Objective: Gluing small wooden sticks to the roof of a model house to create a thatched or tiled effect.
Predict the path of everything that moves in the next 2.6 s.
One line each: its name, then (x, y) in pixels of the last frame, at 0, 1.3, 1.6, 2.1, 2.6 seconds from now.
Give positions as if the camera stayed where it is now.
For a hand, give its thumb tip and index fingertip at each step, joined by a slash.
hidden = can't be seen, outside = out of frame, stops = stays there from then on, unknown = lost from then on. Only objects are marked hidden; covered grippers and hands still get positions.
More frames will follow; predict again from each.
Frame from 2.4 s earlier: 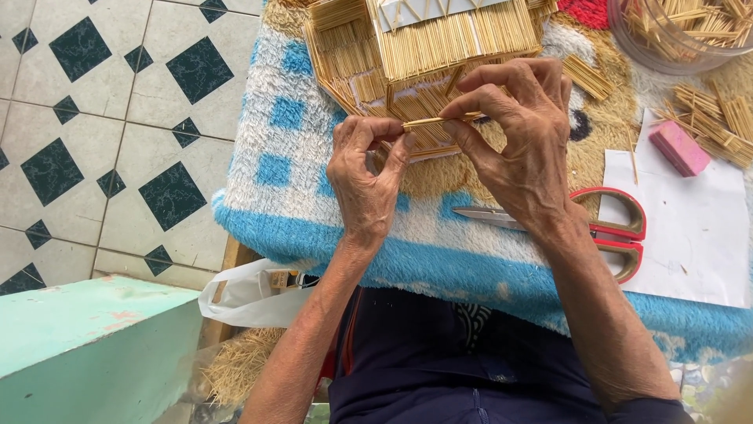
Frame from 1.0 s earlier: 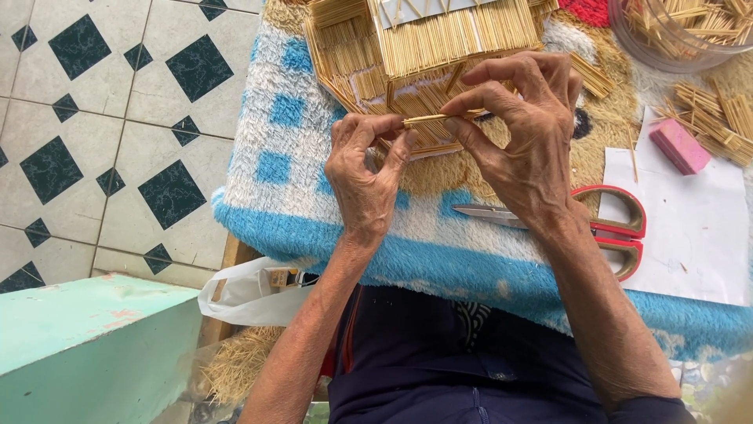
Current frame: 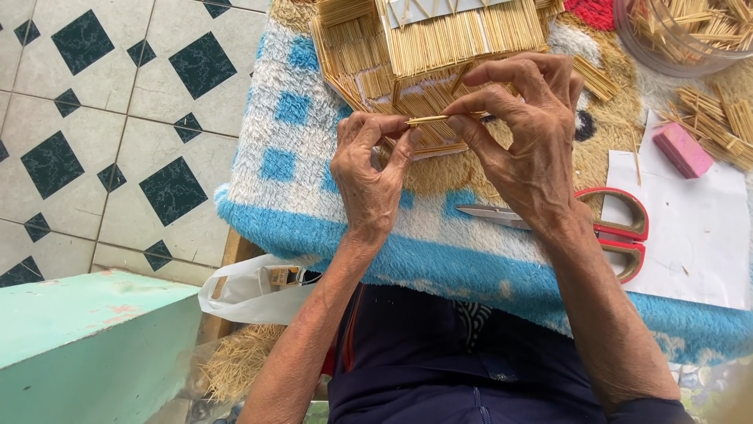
left hand: (417, 129)/(409, 125) (416, 129)/(410, 126) (416, 129)/(408, 129) (415, 129)/(405, 112) (417, 129)/(402, 108)

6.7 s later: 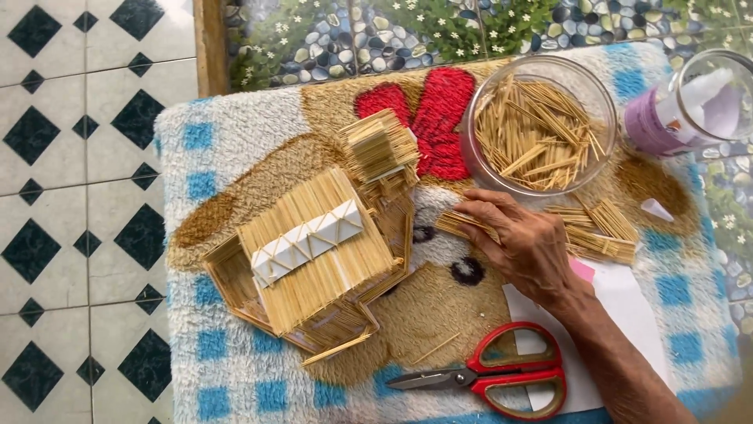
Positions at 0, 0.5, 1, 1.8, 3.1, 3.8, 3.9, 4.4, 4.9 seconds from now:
right hand: (462, 217)/(455, 206) (454, 230)/(454, 214) (735, 204)/(720, 204) (702, 255)/(728, 239) (715, 257)/(738, 238) (699, 253)/(713, 235) (698, 252)/(713, 235) (711, 257)/(720, 239) (731, 261)/(734, 260)

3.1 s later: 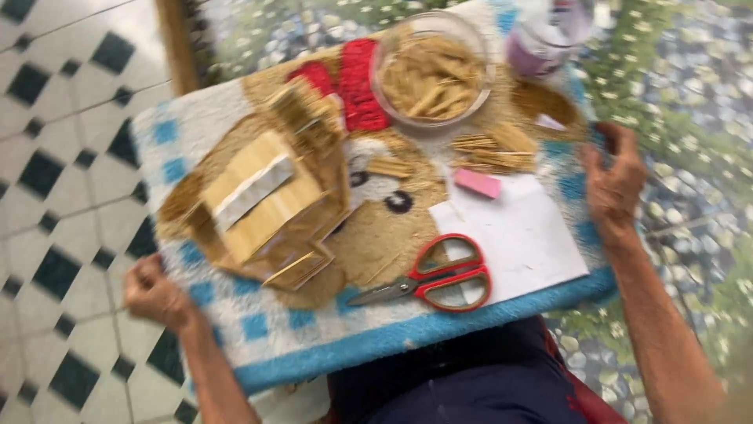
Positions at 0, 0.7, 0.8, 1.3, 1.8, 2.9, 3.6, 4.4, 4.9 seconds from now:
wide panel of glued sticks: (506, 160) (506, 160) (506, 160) (506, 160) (506, 160) (504, 162) (530, 153) (538, 160) (539, 159)
left hand: (151, 266)/(157, 260) (131, 267)/(152, 265) (131, 268)/(152, 266) (146, 273)/(152, 263) (142, 269)/(161, 271) (148, 268)/(161, 262) (150, 268)/(166, 263) (146, 271)/(164, 263) (143, 270)/(161, 266)
right hand: (587, 147)/(599, 126) (580, 148)/(587, 131) (579, 148)/(587, 131) (587, 149)/(591, 132) (592, 145)/(592, 142) (533, 170)/(537, 162) (557, 160)/(565, 155) (562, 161)/(563, 162) (564, 162)/(565, 163)

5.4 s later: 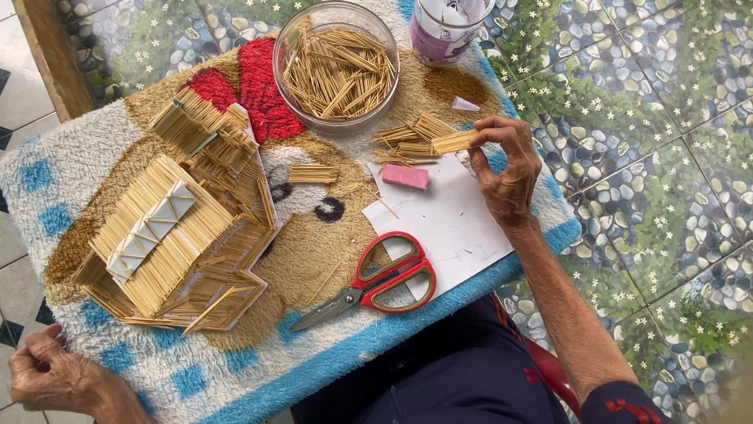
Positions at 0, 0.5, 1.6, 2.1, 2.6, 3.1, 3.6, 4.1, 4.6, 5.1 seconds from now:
red-handled scissors: (368, 289) (368, 289) (368, 289) (384, 287) (407, 272) (394, 270) stops
wide panel of glued sticks: (455, 141) (467, 128) (461, 128) (461, 129) (459, 132) (461, 132) (455, 138) (459, 134) (457, 133) (447, 136)
narrow panel of glued sticks: (313, 173) (313, 173) (313, 173) (313, 173) (313, 173) (318, 165) (363, 155) (367, 158) (367, 157) (339, 157)
left hand: (36, 342)/(53, 334) (35, 345)/(56, 330) (389, 295)/(364, 271) (410, 273)/(408, 259) (437, 260)/(424, 235) (316, 168)/(313, 168) (364, 163)/(360, 150) (375, 161)/(365, 152) (365, 156)/(364, 143) (324, 159)/(322, 147)
right hand: (472, 142)/(475, 142) (478, 134)/(485, 130) (471, 137)/(475, 131) (471, 136)/(474, 130) (472, 138)/(472, 130) (476, 137)/(476, 127) (471, 136)/(473, 126) (477, 132)/(481, 122) (476, 130)/(479, 122) (434, 211)/(432, 205)

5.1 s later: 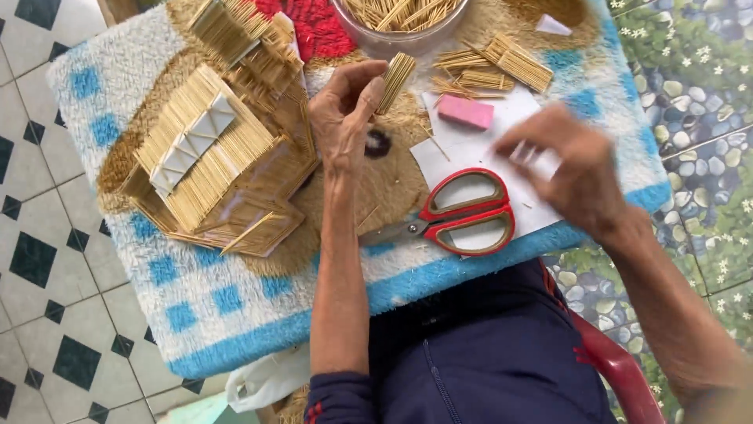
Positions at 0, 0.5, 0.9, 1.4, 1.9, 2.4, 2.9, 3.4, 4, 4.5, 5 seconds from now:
red-handled scissors: (438, 220) (501, 208) (609, 129) (598, 137) stops
small white glue bottle: hidden hidden hidden hidden outside outside (420, 81) (421, 79) (415, 79) (414, 91) (405, 89)
white conical glue cap: (552, 26) (552, 26) (552, 26) (552, 26) (552, 26) (552, 26) (552, 26) (521, 28) (468, 32) (442, 64) (430, 71)
left hand: (378, 81)/(377, 66) (378, 76)/(377, 67) (389, 74)/(383, 64) (379, 79)/(390, 69) (377, 68)/(380, 63) (378, 65)/(381, 62) (422, 88)/(416, 56) (422, 85)/(418, 68) (425, 93)/(419, 68) (424, 98)/(418, 76) (419, 92)/(413, 73)
right hand: (498, 156)/(499, 147) (572, 220)/(561, 199) (625, 174)/(654, 157) outside outside outside (412, 87)/(426, 80) (537, 27)/(549, 12) (471, 33)/(463, 16) (447, 57)/(440, 54) (438, 63)/(439, 54)

